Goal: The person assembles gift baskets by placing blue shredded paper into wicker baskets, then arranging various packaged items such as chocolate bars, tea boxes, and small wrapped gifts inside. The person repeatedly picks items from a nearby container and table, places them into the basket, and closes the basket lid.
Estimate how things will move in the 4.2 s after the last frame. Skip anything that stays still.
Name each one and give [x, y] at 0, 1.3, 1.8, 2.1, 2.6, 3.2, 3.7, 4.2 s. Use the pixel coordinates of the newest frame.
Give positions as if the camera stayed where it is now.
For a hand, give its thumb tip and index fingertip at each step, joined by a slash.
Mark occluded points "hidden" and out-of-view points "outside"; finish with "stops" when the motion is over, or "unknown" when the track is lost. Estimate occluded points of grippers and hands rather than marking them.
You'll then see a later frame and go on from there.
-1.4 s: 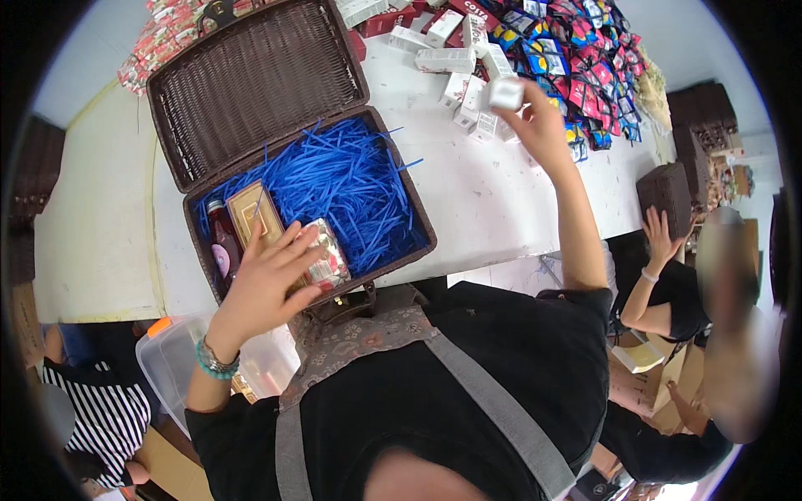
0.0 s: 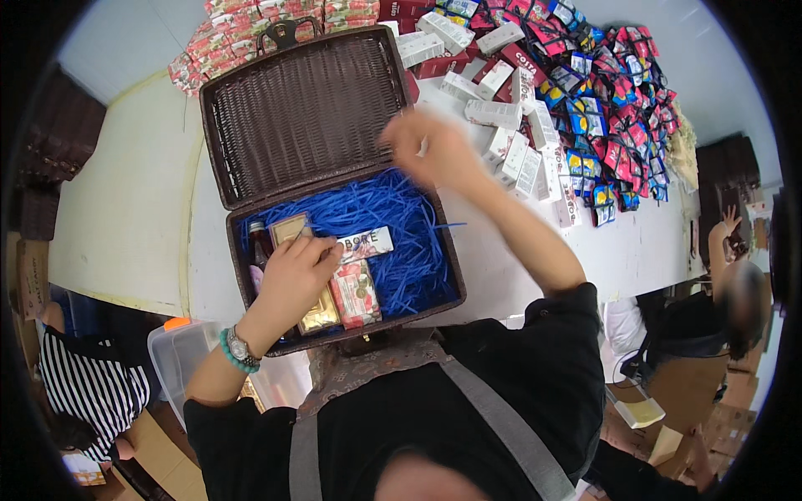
white BOBORE box: [365, 244] [358, 247] [358, 247] [358, 247] [371, 243] [378, 234] stops
red Costa coffee box: [410, 88] [369, 164] [378, 184] [378, 183] [379, 196] [374, 190] [391, 191] [391, 196]
left hand: [330, 268]/[338, 252] [349, 182]/[335, 147] [323, 179]/[352, 166] [359, 210]/[342, 178] [362, 270]/[363, 247] [371, 267]/[372, 209] [376, 251]/[369, 209] [407, 261]/[411, 246]
right hand: [404, 157]/[397, 148] [382, 175]/[385, 134] [396, 212]/[366, 166] [392, 162]/[382, 163] [398, 210]/[367, 191] [408, 201]/[400, 186] [633, 159]/[632, 151] [449, 239]/[420, 222]

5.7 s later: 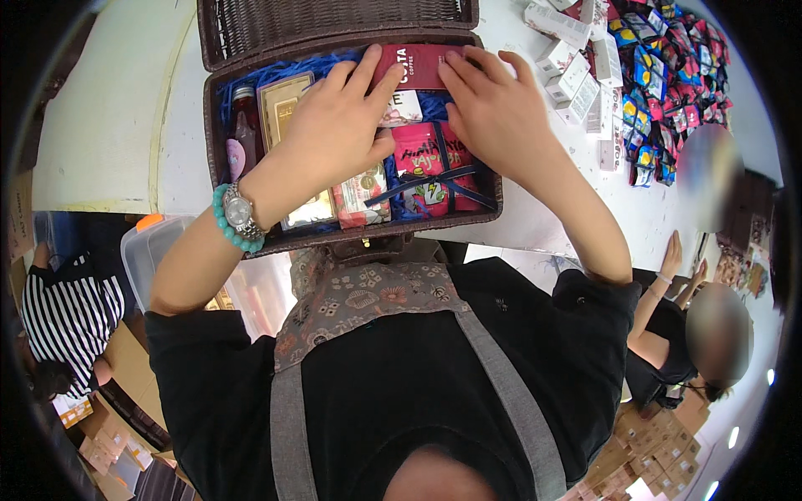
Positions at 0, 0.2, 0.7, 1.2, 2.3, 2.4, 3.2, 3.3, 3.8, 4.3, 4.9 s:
brown wicker basket: [348, 113] [348, 113] [457, 177] [644, 211] hidden hidden hidden hidden [735, 246] stops
red Costa coffee box: [416, 66] [411, 63] [523, 153] [523, 153] hidden hidden hidden hidden hidden hidden hidden
gold and red chocolate box: hidden hidden hidden hidden [224, 361] [224, 361] [226, 355] [201, 340] [205, 160] [344, 116] [337, 108]
left hand: [379, 128]/[392, 69] [368, 135]/[379, 73] [334, 208]/[328, 140] [603, 233]/[616, 178] [232, 299]/[217, 302] [226, 301]/[211, 304] [223, 351]/[224, 360] [199, 336]/[195, 335] [206, 171]/[181, 134] [273, 118]/[249, 89] [285, 86]/[279, 69]
right hand: [456, 112]/[446, 71] [455, 94]/[460, 49] [559, 211]/[572, 178] [659, 253]/[669, 242] [534, 120]/[511, 95] [493, 113]/[464, 93] [374, 119]/[348, 117] [370, 120]/[344, 117] [362, 133]/[344, 125] [357, 112]/[343, 102] [348, 95]/[327, 107]

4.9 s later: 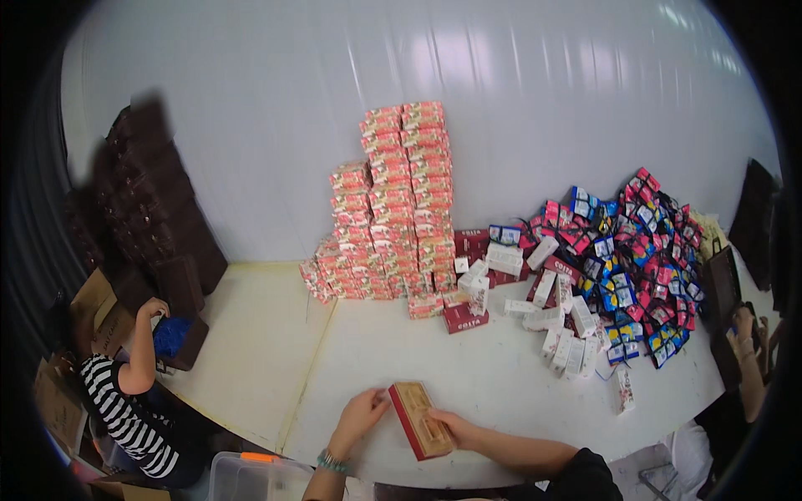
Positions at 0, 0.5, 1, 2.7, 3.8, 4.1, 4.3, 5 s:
left hand: [388, 404]/[383, 392] [420, 379]/[429, 376] [419, 377]/[430, 376] [382, 427]/[411, 374] [402, 420]/[429, 379] [401, 428]/[427, 393] [399, 427]/[423, 393] [373, 411]/[388, 386]

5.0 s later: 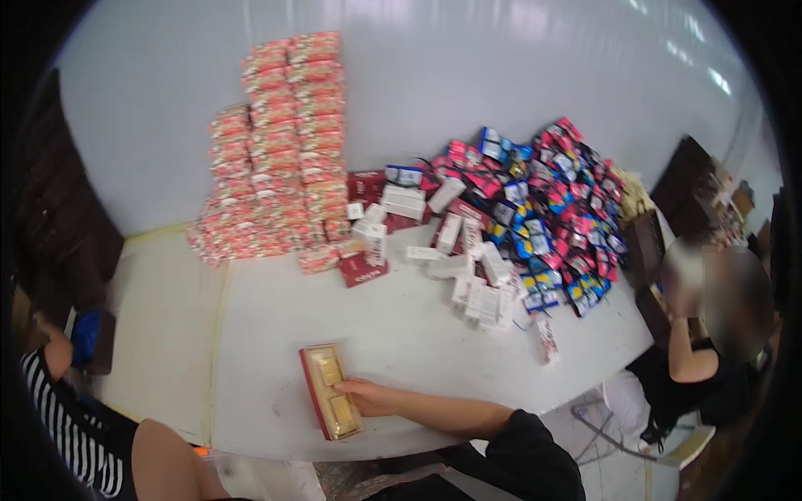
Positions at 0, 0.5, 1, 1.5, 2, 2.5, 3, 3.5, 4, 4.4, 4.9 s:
left hand: [262, 407]/[271, 376] [210, 372]/[217, 348] [167, 380]/[174, 361] unknown

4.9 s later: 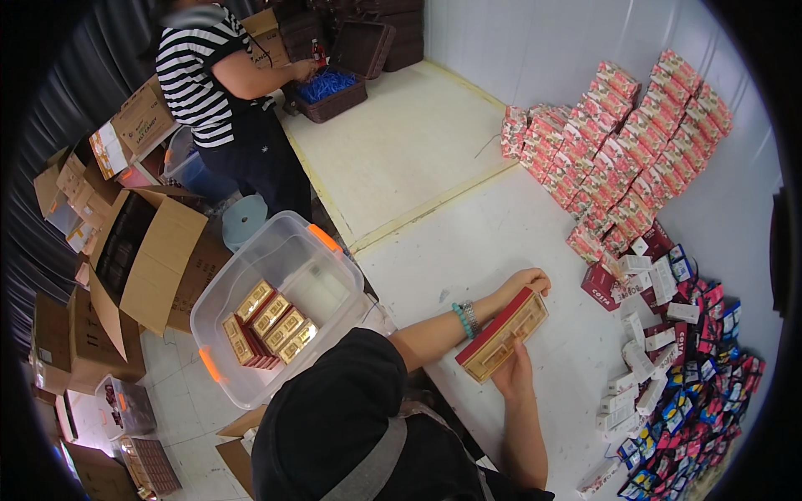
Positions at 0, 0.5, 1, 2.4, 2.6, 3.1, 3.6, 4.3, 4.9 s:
gold and red chocolate box: [502, 335] [501, 335] [505, 342] [470, 303] stops
brown wicker basket: [333, 85] [333, 85] [350, 137] [508, 304] stops
white BOBORE box: [629, 286] [629, 286] [629, 286] [629, 286] [629, 286] [629, 286] [630, 278] [602, 328] [599, 347]
left hand: [547, 283]/[548, 291] [455, 244]/[456, 216] [363, 181]/[353, 166] [447, 294]/[464, 248] [455, 295]/[476, 257] [453, 350]/[483, 322] [458, 349]/[493, 311] [463, 343]/[478, 324] [465, 341]/[479, 326]

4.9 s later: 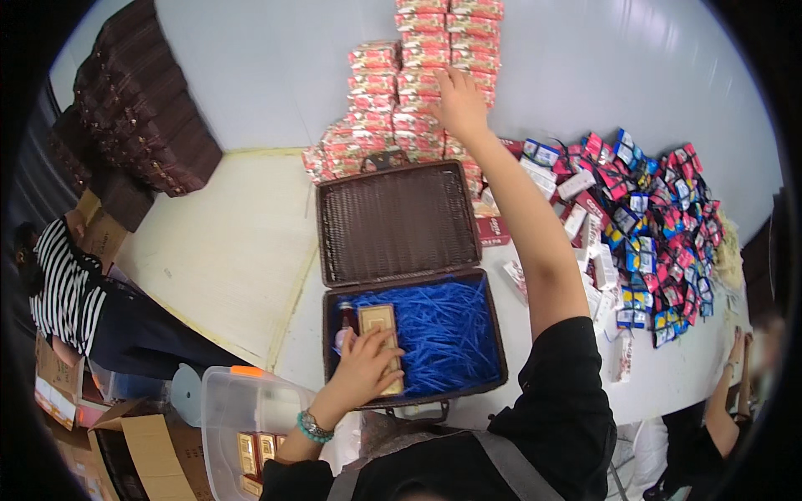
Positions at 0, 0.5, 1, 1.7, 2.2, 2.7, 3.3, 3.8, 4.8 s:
white BOBORE box: [516, 276] [516, 276] [516, 276] [516, 276] [516, 276] [516, 276] [518, 273] [420, 331] [428, 333]
pink floral wrapped soap: hidden [430, 86] [425, 309] [419, 363] [418, 358] [420, 365] [422, 369] stops
left hand: [399, 375]/[400, 355] [395, 368]/[394, 341] [398, 318]/[388, 270] [404, 373]/[393, 332] [403, 377]/[393, 335] [379, 358]/[391, 336] [416, 386]/[425, 360] [412, 389]/[422, 366] [418, 386]/[421, 359]
right hand: [434, 105]/[442, 76] [449, 90]/[436, 102] [436, 288]/[435, 282] [418, 353]/[406, 346] [415, 348]/[403, 344] [411, 358]/[404, 351] [513, 288]/[511, 264] [437, 341]/[422, 324] [485, 242]/[489, 218]

